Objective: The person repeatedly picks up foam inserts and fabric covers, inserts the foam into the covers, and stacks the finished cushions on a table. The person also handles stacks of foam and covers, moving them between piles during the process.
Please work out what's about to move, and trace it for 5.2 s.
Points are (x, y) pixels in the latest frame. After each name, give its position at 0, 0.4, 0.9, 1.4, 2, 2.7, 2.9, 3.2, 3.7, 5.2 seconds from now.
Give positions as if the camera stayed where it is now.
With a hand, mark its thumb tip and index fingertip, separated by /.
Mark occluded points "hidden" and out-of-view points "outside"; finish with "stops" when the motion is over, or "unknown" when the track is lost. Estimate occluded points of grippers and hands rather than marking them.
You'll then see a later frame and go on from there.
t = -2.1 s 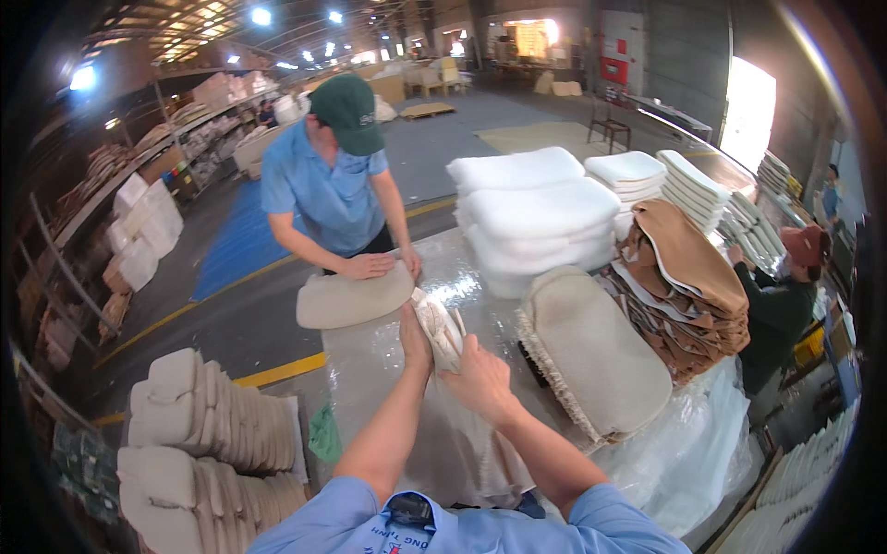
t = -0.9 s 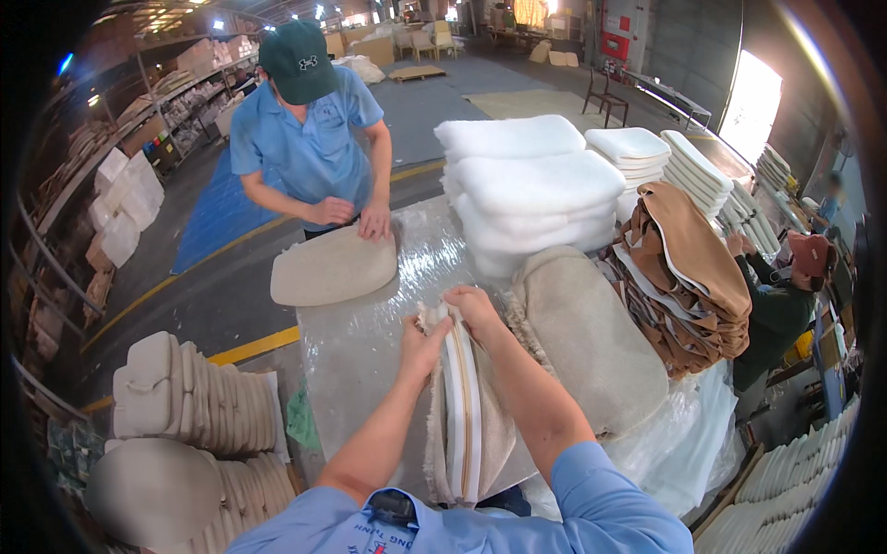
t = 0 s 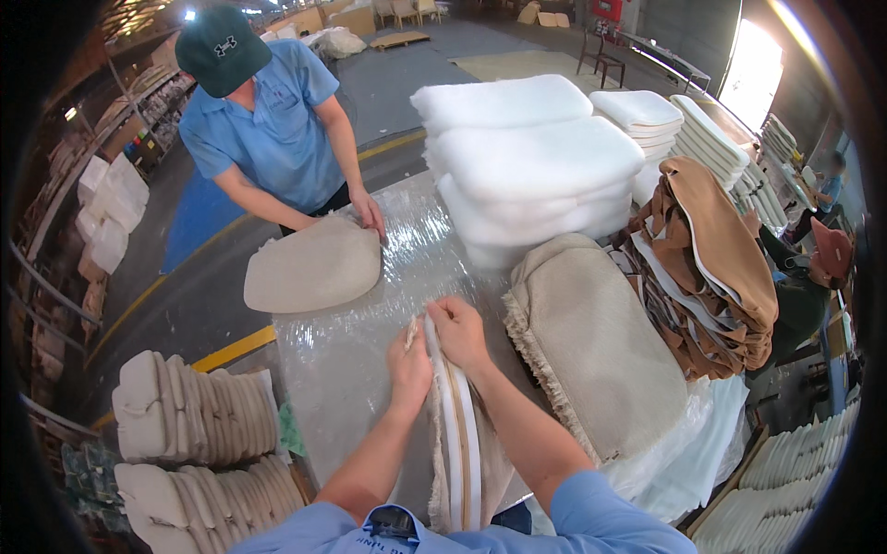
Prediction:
beige fabric-covered cushion: (463, 432) (459, 430) (452, 428) (455, 428) (454, 425) (456, 423) (462, 426) (461, 427) (466, 402) (464, 409)
left hand: (418, 325)/(426, 321) (427, 333)/(426, 319) (420, 344)/(423, 330) (429, 350)/(431, 336) (421, 348)/(420, 343) (499, 283)/(504, 301) (508, 300)/(513, 312) (420, 270)/(441, 269) (440, 307)/(467, 317) (457, 311)/(444, 287)
right hand: (430, 306)/(431, 313) (439, 317)/(437, 323) (433, 322)/(428, 323) (440, 332)/(433, 333) (431, 338)/(425, 334) (433, 335)/(428, 340) (438, 342)/(435, 351) (443, 345)/(439, 349) (461, 347)/(455, 354) (472, 241)/(442, 248)

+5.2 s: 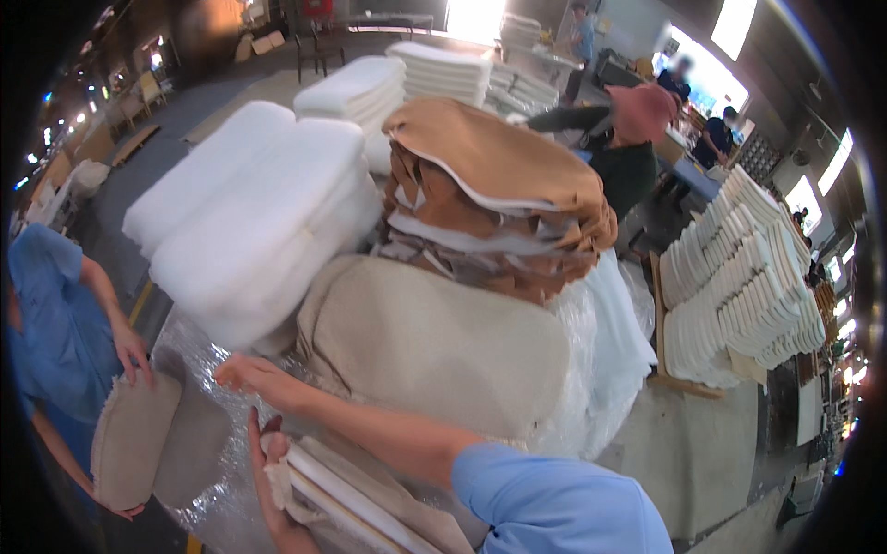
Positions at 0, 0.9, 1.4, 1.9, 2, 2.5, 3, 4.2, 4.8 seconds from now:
beige fabric-covered cushion: (363, 507) (358, 520) (358, 516) (358, 507) (360, 509) (361, 515) (348, 536) (399, 519) (378, 527)
left hand: (275, 435)/(255, 411) (229, 439)/(243, 414) (259, 438)/(263, 422) (262, 420)/(279, 397) (261, 420)/(280, 397) (265, 424)/(294, 417) (231, 509)/(229, 502) (327, 462)/(279, 434) (277, 449)/(274, 442)
right hand: (235, 360)/(221, 381) (227, 442)/(214, 410) (252, 420)/(239, 400) (293, 448)/(262, 427) (286, 452)/(267, 441) (295, 466)/(291, 462) (465, 495)/(432, 473) (334, 451)/(333, 436) (283, 456)/(300, 461)

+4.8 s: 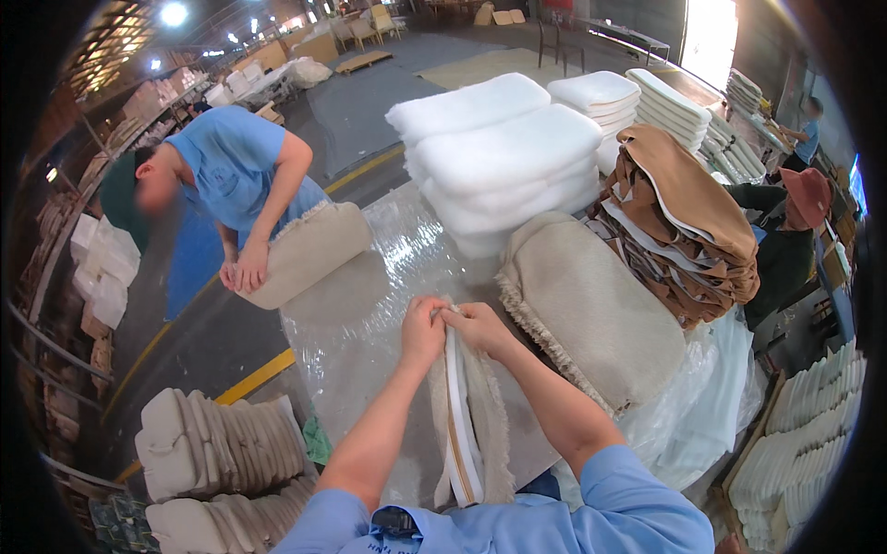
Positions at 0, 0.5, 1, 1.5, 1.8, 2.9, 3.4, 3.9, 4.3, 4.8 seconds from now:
beige fabric-covered cushion: (467, 410) (461, 417) (457, 411) (442, 407) (430, 402) (457, 371) (466, 367) (463, 399) (456, 449) (440, 438)
left hand: (442, 310)/(443, 304) (429, 323)/(431, 324) (419, 326)/(420, 326) (411, 383)/(411, 372) (421, 420)/(434, 410) (434, 395)/(454, 374) (485, 474)/(471, 437) (426, 491)/(422, 448) (395, 489)/(388, 475) (342, 453)/(357, 454)
right hand: (445, 314)/(452, 328) (430, 342)/(445, 350) (421, 308)/(419, 312) (436, 316)/(429, 314) (451, 428)/(446, 404) (469, 368)/(469, 350) (477, 355)/(493, 337) (523, 307)/(527, 288) (544, 376)/(546, 376) (534, 329)/(535, 323)

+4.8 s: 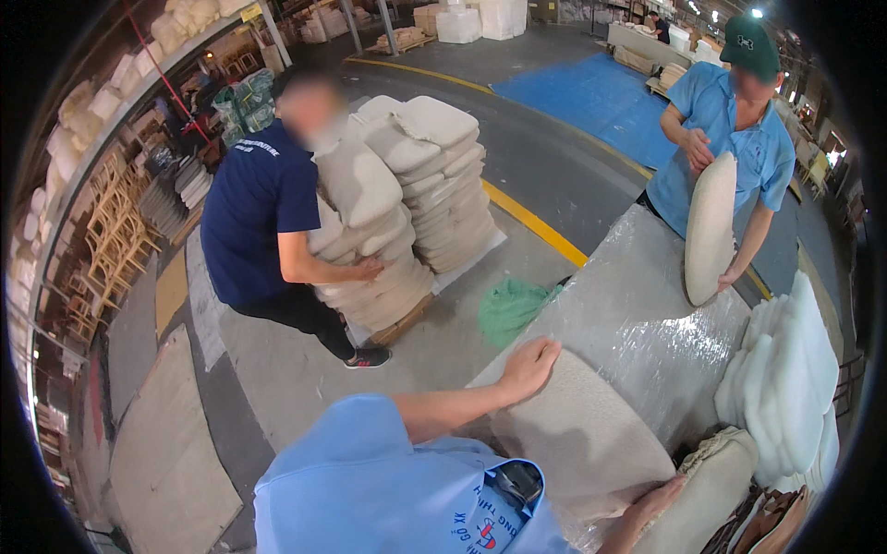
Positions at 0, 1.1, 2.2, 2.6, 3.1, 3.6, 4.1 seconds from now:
beige fabric-covered cushion: (579, 429) (573, 460) (558, 463) (539, 470) stops
left hand: (551, 346)/(546, 357) (547, 370)/(554, 383) (567, 431)/(576, 419) (572, 428)/(570, 422) (572, 422)/(568, 413) (567, 410)/(562, 398) (515, 417)/(497, 389)
right hand: (680, 476)/(675, 472) (627, 525)/(620, 514) (603, 467)/(608, 467) (586, 461)/(588, 470) (589, 461)/(591, 469) (601, 472)/(605, 470) (582, 529)/(587, 542)

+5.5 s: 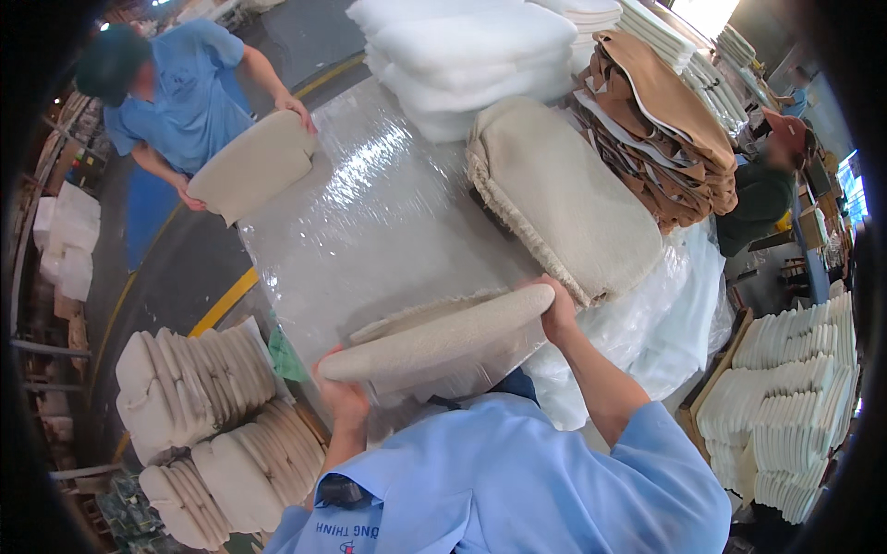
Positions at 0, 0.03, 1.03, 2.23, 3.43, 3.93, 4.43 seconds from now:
beige fabric-covered cushion: (438, 339) (436, 337) (442, 307) (473, 372) (461, 375) (461, 372) (470, 391)
left hand: (314, 358)/(329, 345) (312, 353)/(327, 340) (413, 320)/(430, 310) (458, 325)/(449, 320) (399, 349)/(393, 359) (380, 405)/(367, 379) (381, 414)/(366, 397)
right hand: (543, 274)/(521, 285) (544, 276)/(522, 285) (418, 346)/(448, 307) (549, 348)/(541, 340) (484, 316)/(490, 316) (530, 348)/(544, 350) (515, 351)/(540, 367)

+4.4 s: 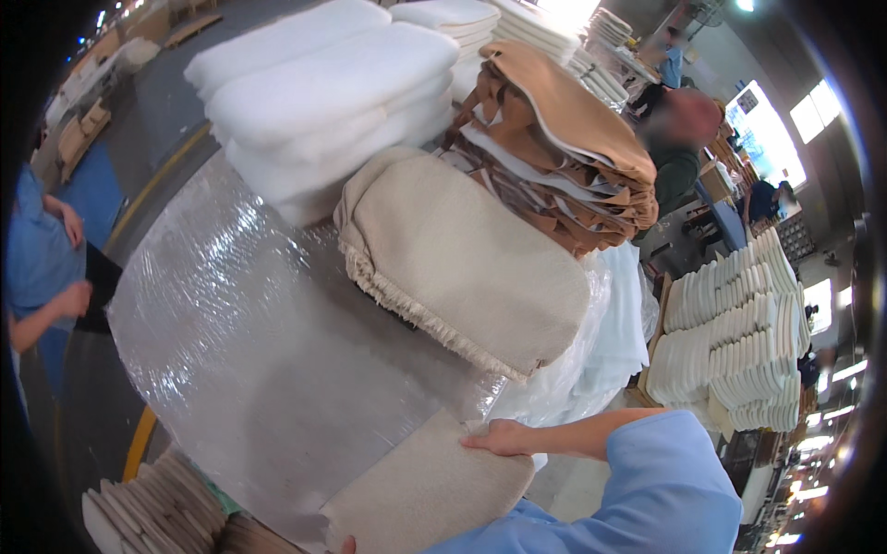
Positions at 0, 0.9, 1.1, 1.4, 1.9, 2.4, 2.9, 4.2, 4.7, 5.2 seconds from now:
beige fabric-covered cushion: (427, 488) (324, 424) (335, 424) (339, 425) (346, 414) (404, 408) (437, 502) (415, 479) (421, 483) (428, 478)
left hand: (349, 532)/(326, 518) (364, 530)/(361, 521) (373, 528)/(374, 521) (374, 529)/(381, 525) (392, 505)/(405, 506) (376, 457)/(407, 473) (354, 442)/(338, 425) (377, 452)/(365, 453) (379, 447)/(368, 451) (384, 436)/(373, 439)

